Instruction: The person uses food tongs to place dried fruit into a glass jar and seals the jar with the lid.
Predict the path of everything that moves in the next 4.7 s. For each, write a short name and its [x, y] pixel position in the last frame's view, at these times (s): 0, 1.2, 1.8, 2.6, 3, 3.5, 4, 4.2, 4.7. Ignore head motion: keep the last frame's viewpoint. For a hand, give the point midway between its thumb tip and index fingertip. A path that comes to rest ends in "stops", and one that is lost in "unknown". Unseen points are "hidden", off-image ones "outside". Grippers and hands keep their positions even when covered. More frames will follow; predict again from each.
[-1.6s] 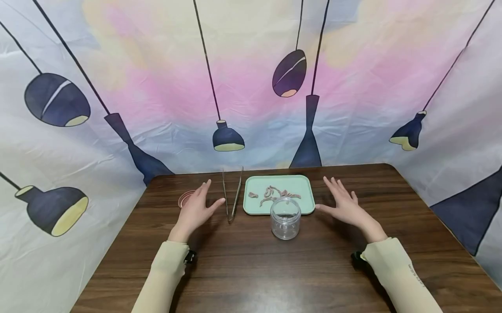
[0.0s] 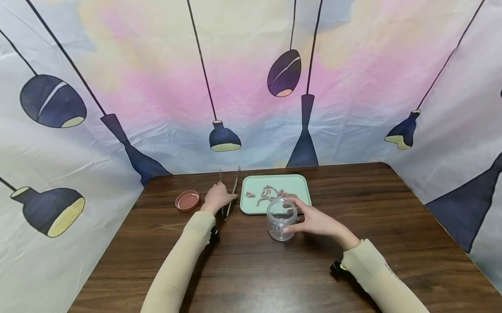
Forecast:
metal food tongs: [229, 194] [221, 184] [224, 185] [224, 193] [226, 196] [229, 197] stops
left hand: [222, 191] [213, 185] [215, 185] [215, 195] [217, 198] [220, 200] stops

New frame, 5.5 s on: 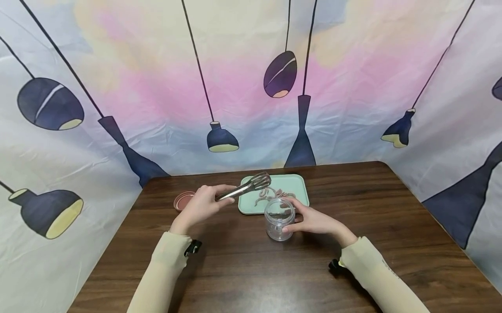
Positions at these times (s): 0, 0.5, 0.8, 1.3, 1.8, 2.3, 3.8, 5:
metal food tongs: [238, 190] [245, 203] [247, 207] [249, 209] [249, 207] [240, 195] [242, 207] [242, 210]
small folded dried fruit strip: [262, 182] [272, 194] [273, 200] [275, 203] hidden hidden hidden hidden
left hand: [230, 195] [235, 209] [236, 213] [237, 214] [238, 211] [229, 199] [231, 212] [233, 215]

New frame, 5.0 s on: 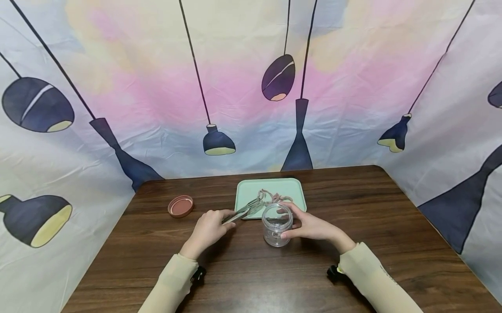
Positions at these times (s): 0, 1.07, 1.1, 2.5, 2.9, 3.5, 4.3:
metal food tongs: [238, 215] [229, 201] [229, 201] [246, 214] [246, 217] [247, 215] [242, 205]
pink dried fruit strip: [256, 204] [254, 186] [254, 186] [279, 199] [278, 207] hidden hidden
left hand: [229, 220] [220, 206] [220, 205] [236, 219] [235, 223] [236, 221] [233, 209]

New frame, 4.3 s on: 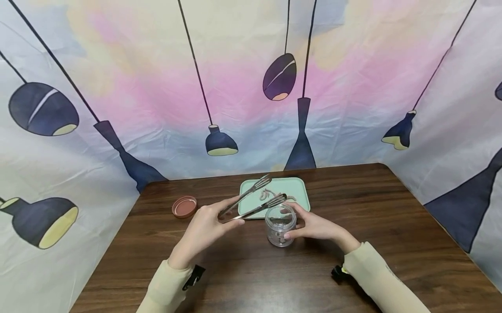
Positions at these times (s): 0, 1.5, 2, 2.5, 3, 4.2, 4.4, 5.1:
metal food tongs: [245, 205] [245, 203] [245, 203] [245, 204] [245, 199] [238, 176] [240, 181] [247, 208]
curled dried fruit strip: [264, 195] [264, 195] [264, 195] [267, 192] [267, 187] [272, 156] [275, 163] [282, 196]
left hand: [236, 210] [237, 204] [238, 206] [238, 207] [237, 201] [226, 183] [227, 189] [236, 213]

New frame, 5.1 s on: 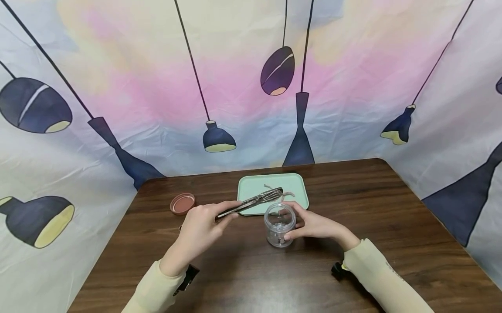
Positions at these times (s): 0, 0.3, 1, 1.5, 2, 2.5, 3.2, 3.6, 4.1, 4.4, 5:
metal food tongs: [246, 205] [246, 206] [248, 193] [247, 187] [257, 190] [260, 199] [260, 202] [261, 202] [253, 194] [254, 200] [255, 201]
left hand: [234, 210] [235, 212] [237, 198] [238, 193] [248, 194] [255, 201] [253, 205] [253, 206] [246, 197] [247, 202] [247, 204]

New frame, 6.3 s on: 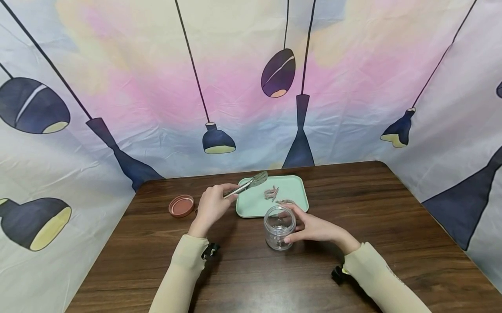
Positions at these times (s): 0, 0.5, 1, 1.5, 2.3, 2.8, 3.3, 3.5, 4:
metal food tongs: [239, 189] [246, 199] [247, 200] [242, 197] [244, 202] [242, 197] [235, 188] [237, 194] [238, 201]
left hand: [233, 191] [238, 200] [239, 204] [236, 199] [237, 203] [235, 200] [229, 189] [230, 196] [229, 204]

